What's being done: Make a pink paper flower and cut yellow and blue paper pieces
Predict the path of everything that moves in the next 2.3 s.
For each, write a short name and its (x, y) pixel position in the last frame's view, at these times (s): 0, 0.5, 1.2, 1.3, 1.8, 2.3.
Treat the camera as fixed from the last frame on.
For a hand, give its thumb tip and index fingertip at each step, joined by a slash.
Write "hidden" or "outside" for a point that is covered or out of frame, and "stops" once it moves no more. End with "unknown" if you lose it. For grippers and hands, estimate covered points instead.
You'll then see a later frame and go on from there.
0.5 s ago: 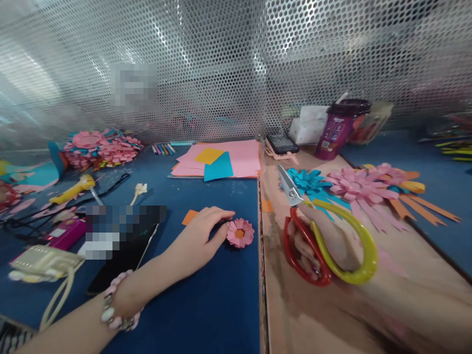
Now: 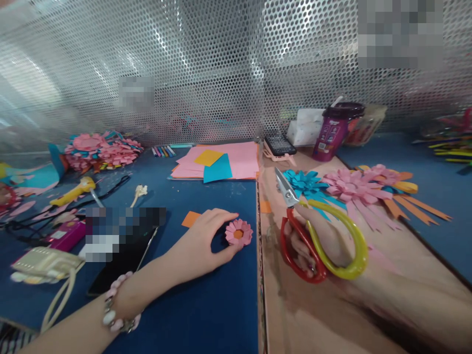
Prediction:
small pink paper flower: (238, 233) (238, 234) (238, 232) (238, 232) (234, 221) (224, 218)
red and yellow scissors: hidden (302, 220) (296, 203) (295, 200) (291, 190) (287, 201)
left hand: (239, 245)/(241, 218) (240, 257)/(244, 220) (237, 248)/(243, 220) (238, 246)/(242, 219) (234, 232)/(235, 209) (228, 231)/(235, 208)

